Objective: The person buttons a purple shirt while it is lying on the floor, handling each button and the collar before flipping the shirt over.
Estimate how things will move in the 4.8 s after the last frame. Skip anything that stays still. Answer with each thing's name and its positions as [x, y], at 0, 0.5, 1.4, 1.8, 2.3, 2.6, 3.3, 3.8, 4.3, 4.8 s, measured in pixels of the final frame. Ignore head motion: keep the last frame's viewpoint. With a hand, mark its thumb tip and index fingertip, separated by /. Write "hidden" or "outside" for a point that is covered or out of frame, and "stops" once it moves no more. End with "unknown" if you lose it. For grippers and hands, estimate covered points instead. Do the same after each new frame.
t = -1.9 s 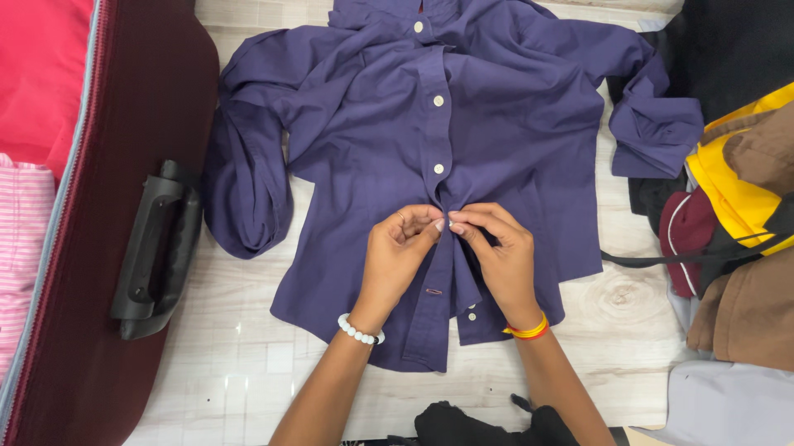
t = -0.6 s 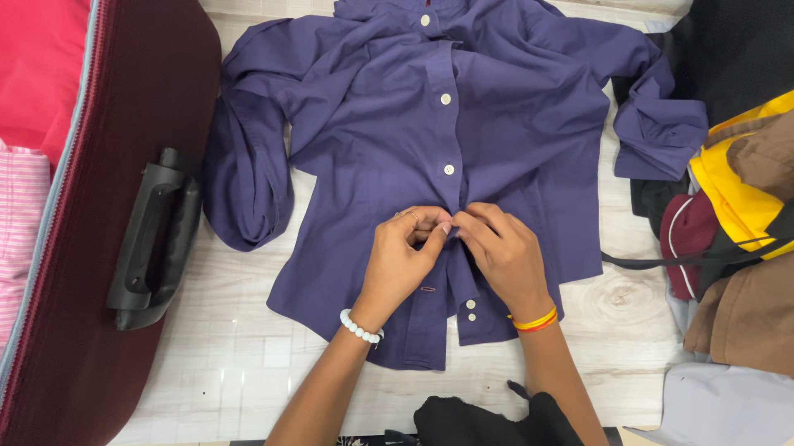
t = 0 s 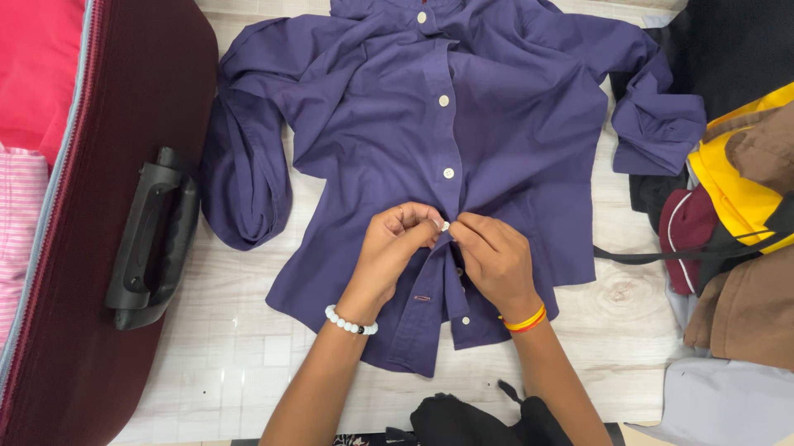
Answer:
purple button-up shirt: [447, 149] [444, 146] [448, 148] [450, 152] [448, 149] [448, 150] [447, 153] [447, 152] [448, 150] [446, 218]
left hand: [434, 222]/[442, 221] [446, 221]/[447, 211] [438, 234]/[432, 197] [424, 293]/[413, 279] [449, 298]/[441, 286] [443, 298]/[445, 284] [443, 297]/[446, 287] [449, 296]/[446, 286] [441, 286]/[446, 287] [443, 393]/[447, 397]
right hand: [458, 234]/[456, 225] [462, 224]/[465, 214] [520, 196]/[532, 182] [468, 284]/[475, 267] [471, 296]/[476, 282] [467, 294]/[461, 283] [462, 298]/[461, 289] [463, 292]/[471, 276] [459, 291]/[472, 277] [611, 176]/[675, 149]

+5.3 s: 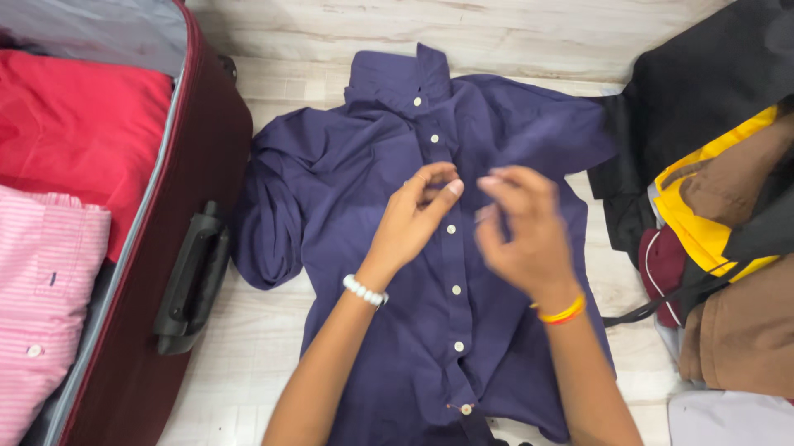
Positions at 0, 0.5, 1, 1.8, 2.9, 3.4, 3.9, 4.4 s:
purple button-up shirt: [447, 258] [448, 249] [446, 238] stops
left hand: [456, 187]/[454, 168] [411, 174]/[416, 161] [431, 177]/[414, 158] [407, 176]/[407, 164] [426, 175]/[424, 174] [432, 191]/[434, 181] [445, 193]/[443, 184] [445, 197]/[445, 190]
right hand: [492, 215]/[493, 189] [470, 191]/[478, 174] [463, 191]/[469, 172] [483, 201]/[473, 192] [459, 207]/[450, 192] [471, 192]/[469, 179] [457, 197]/[460, 186] [456, 194]/[462, 187]

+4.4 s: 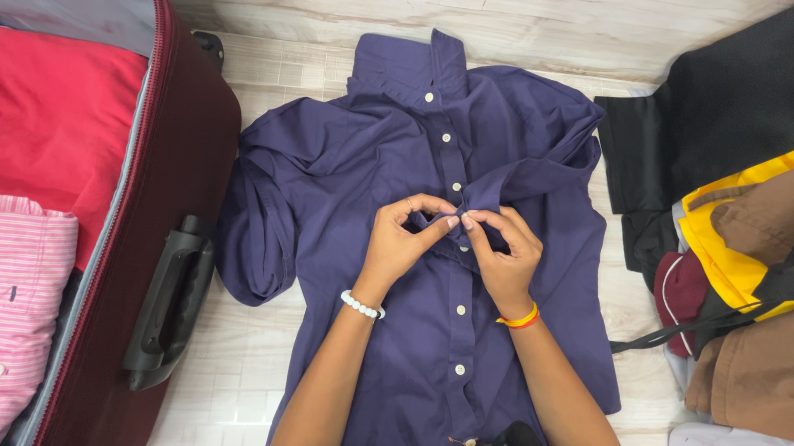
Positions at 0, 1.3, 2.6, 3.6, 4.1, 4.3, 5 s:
left hand: [453, 219]/[452, 210] [450, 228]/[452, 217] [459, 227]/[463, 207] [451, 218]/[453, 214] [441, 207]/[442, 194] [446, 214]/[443, 195] [427, 227]/[431, 207]
right hand: [466, 217]/[473, 211] [463, 227]/[467, 215] [472, 220]/[476, 213] [468, 220]/[469, 210] [489, 216]/[496, 197] [489, 208]/[488, 198] [442, 236]/[446, 229]

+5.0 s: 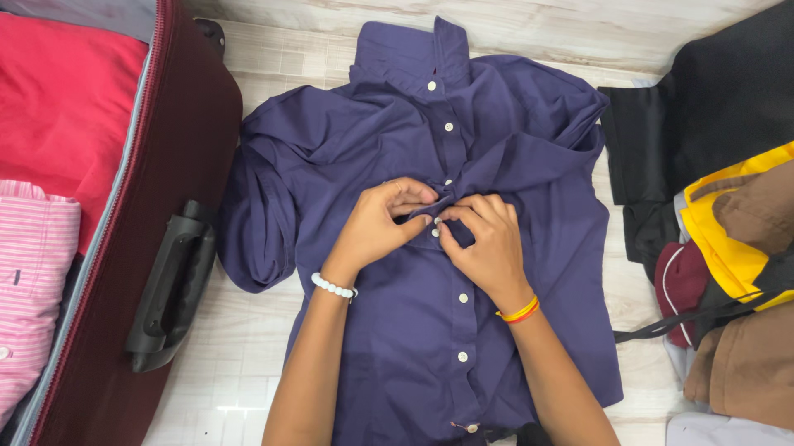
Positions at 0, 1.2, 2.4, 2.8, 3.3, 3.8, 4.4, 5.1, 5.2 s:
left hand: [426, 217]/[431, 197] [443, 211]/[447, 197] [438, 208]/[445, 198] [442, 214]/[447, 206] [441, 207]/[448, 196] [441, 209]/[450, 202] [437, 204]/[449, 203] [444, 211]/[447, 202] [443, 212]/[447, 202]
right hand: [442, 226]/[446, 219] [453, 216]/[459, 211] [455, 210]/[459, 201] [459, 206]/[465, 206] [463, 208]/[466, 209] [462, 206]/[464, 208] [460, 205]/[462, 202] stops

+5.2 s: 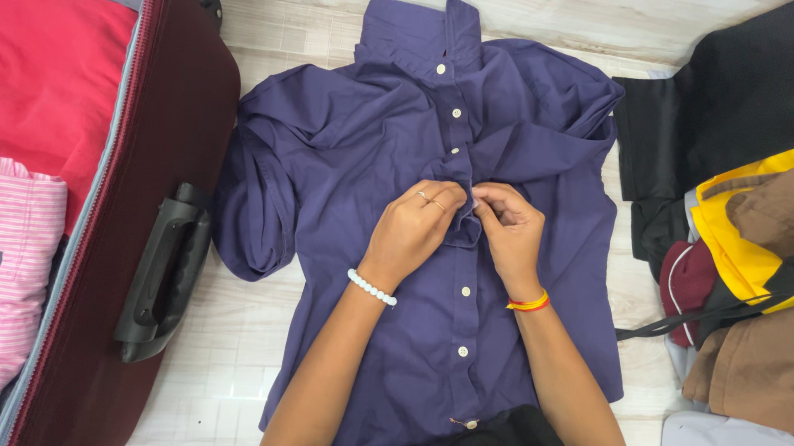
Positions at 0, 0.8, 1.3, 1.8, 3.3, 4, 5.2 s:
left hand: [455, 204]/[459, 194] [459, 206]/[457, 192] [448, 208]/[458, 191] [470, 210]/[465, 198] [457, 218]/[454, 189] [455, 193]/[456, 182] [448, 195]/[459, 190]
right hand: [474, 200]/[473, 190] [474, 198]/[491, 191] [474, 197]/[498, 190] [476, 200]/[499, 188] [478, 197]/[476, 184] [456, 211]/[468, 197] [469, 199]/[474, 191]

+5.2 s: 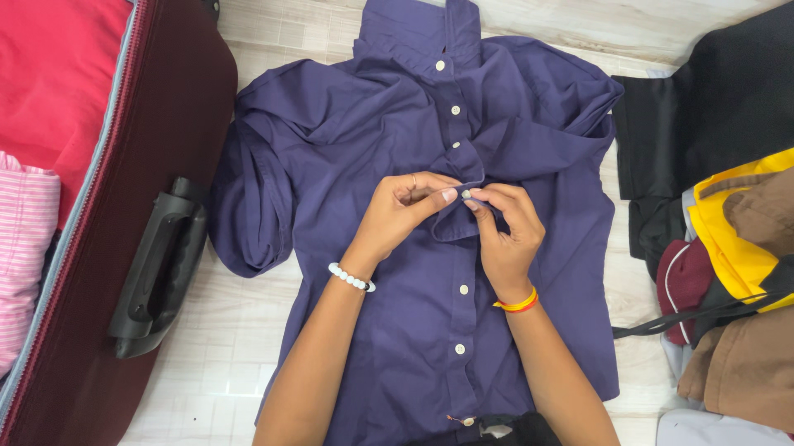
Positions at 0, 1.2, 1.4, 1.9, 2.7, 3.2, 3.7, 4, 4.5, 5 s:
left hand: [449, 194]/[460, 189] [456, 209]/[457, 193] [458, 209]/[460, 196] [450, 202]/[451, 194] [455, 197]/[461, 188] [450, 192]/[453, 187] [301, 141]/[247, 103] [308, 121]/[275, 76] [410, 166]/[409, 132] [285, 138]/[283, 120]
right hand: [470, 199]/[475, 191] [475, 210]/[468, 188] [471, 210]/[471, 197] [470, 206]/[462, 194] [481, 205]/[474, 194] [472, 202]/[466, 192] [494, 193]/[486, 206] [496, 190]/[486, 204] [513, 185]/[494, 189] [509, 184]/[492, 190]

